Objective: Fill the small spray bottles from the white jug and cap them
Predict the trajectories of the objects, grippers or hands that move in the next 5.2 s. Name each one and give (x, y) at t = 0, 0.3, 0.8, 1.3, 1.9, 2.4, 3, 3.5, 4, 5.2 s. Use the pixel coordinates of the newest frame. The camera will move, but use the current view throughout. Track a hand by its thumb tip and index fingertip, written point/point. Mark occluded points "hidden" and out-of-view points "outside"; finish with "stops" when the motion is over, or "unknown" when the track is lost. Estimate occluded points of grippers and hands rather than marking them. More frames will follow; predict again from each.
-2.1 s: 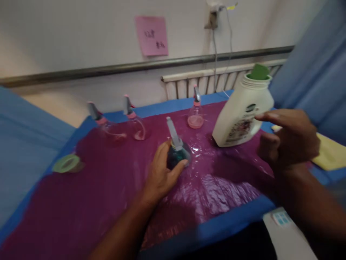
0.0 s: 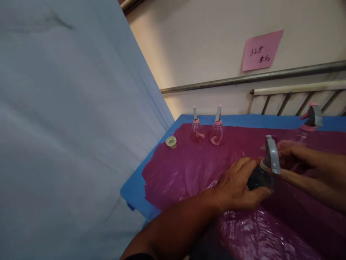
teal spray bottle body: (259, 179) (258, 180) (253, 177) (254, 175) (251, 173) (249, 171) (253, 172) (261, 173) (264, 176) (254, 168)
grey and green spray head: (266, 150) (270, 154) (265, 151) (261, 151) (261, 149) (260, 145) (290, 126) outside (171, 183) (179, 172)
left hand: (276, 196)/(267, 167) (281, 203)/(263, 160) (267, 187)/(265, 163) (265, 186)/(261, 161) (262, 184)/(257, 155) (264, 181)/(258, 155) (264, 179)/(257, 155) (269, 185)/(265, 157) (269, 189)/(265, 157) (260, 177)/(252, 148)

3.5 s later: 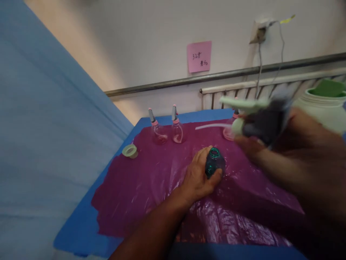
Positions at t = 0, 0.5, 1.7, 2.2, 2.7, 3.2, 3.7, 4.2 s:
grey and green spray head: (258, 119) (130, 206) (141, 188) stops
white jug with green spout: (323, 108) (323, 108) (323, 108) (316, 132) (314, 149) (280, 155) (278, 149) (275, 149)
left hand: (221, 172)/(215, 149) (221, 175)/(215, 149) (215, 166)/(206, 143) (215, 167)/(205, 145) (218, 168)/(209, 144) (219, 168)/(213, 144) (218, 169)/(216, 144) (218, 169)/(214, 146)
right hand: (222, 174)/(209, 143) (134, 196)/(134, 200) (343, 127)/outside (324, 135)/(323, 137) outside (321, 129)/(320, 126) (314, 121)/(319, 116) (324, 117)/(337, 110)

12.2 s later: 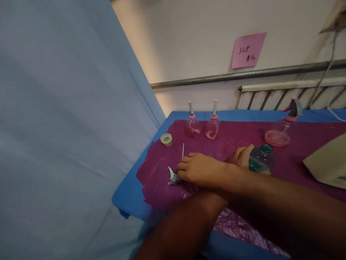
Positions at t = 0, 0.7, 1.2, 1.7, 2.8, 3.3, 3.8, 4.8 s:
teal spray bottle body: (261, 160) (254, 158) (249, 156) (249, 156) (248, 157) (250, 156) stops
grey and green spray head: (174, 178) (221, 121) (342, 78) (266, 122) (264, 131) (269, 129) (269, 128) (272, 127)
left hand: (269, 169)/(254, 144) (250, 153)/(241, 143) (258, 167)/(247, 141) (256, 164)/(250, 141) (258, 163)/(250, 136) (258, 163)/(251, 135) unknown
right hand: (185, 177)/(181, 179) (226, 134)/(215, 125) (312, 108)/(315, 89) (266, 135)/(259, 124) (257, 143)/(261, 130) (266, 142)/(267, 123) (269, 141)/(270, 119) (273, 141)/(279, 117)

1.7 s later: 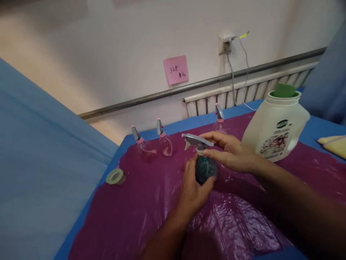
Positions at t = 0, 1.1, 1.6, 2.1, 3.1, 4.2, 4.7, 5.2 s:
teal spray bottle body: (205, 169) (204, 172) (205, 170) (205, 170) (204, 168) (204, 169) (207, 170) (205, 140)
grey and green spray head: (197, 142) (201, 148) (203, 146) (203, 145) (204, 144) (204, 144) (208, 144) (204, 115)
right hand: (201, 154)/(195, 144) (201, 161)/(201, 146) (206, 159)/(202, 139) (208, 157)/(203, 135) (211, 156)/(207, 133) (206, 158)/(206, 138) (206, 157)/(208, 150) (202, 125)/(204, 121)

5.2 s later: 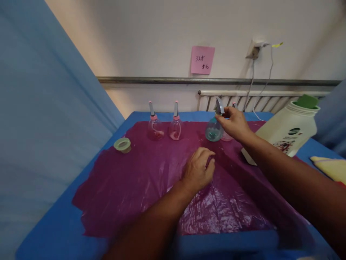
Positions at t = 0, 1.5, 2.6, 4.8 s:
grey and green spray head: (220, 108) (213, 113) stops
clear pink spray bottle body: (175, 130) (176, 134) (213, 157) (212, 161)
grey and pink spray head: (176, 110) (175, 113) (220, 135) (216, 138)
left hand: (212, 161)/(216, 156) (213, 166)/(218, 165) (217, 164)/(212, 141) (220, 168)/(212, 141)
right hand: (216, 116)/(217, 114) (174, 122)/(175, 118) (213, 150)/(221, 137) (216, 152)/(220, 132)

